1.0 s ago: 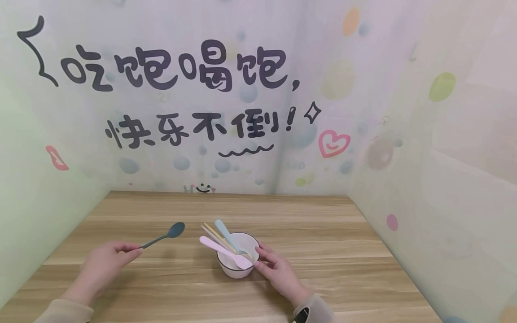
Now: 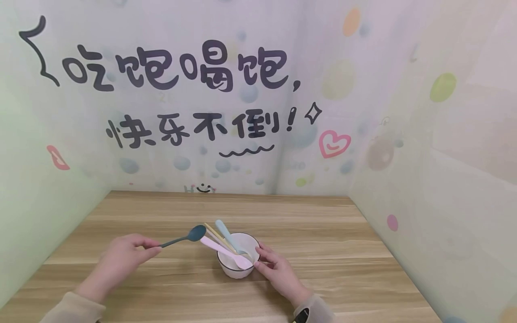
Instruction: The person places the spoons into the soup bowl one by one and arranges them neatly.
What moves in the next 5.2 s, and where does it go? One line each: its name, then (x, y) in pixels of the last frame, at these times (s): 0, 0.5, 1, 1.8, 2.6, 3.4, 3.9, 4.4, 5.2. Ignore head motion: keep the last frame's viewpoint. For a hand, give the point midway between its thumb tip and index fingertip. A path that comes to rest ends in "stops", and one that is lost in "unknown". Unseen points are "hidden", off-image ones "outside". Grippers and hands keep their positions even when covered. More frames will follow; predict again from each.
dark teal spoon: (183, 239) (195, 241) (204, 245) (212, 249) (219, 251) (221, 253) (225, 256) (226, 258) (230, 258)
left hand: (163, 248) (173, 250) (182, 252) (191, 253) (198, 254) (202, 255) (206, 256) (209, 257) (214, 254)

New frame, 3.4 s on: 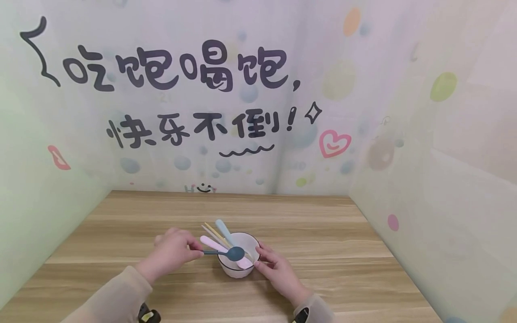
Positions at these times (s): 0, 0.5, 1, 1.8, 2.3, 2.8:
dark teal spoon: (221, 253) (224, 256) (226, 257) (230, 257) stops
left hand: (202, 254) (206, 255) (209, 256) (214, 254) stops

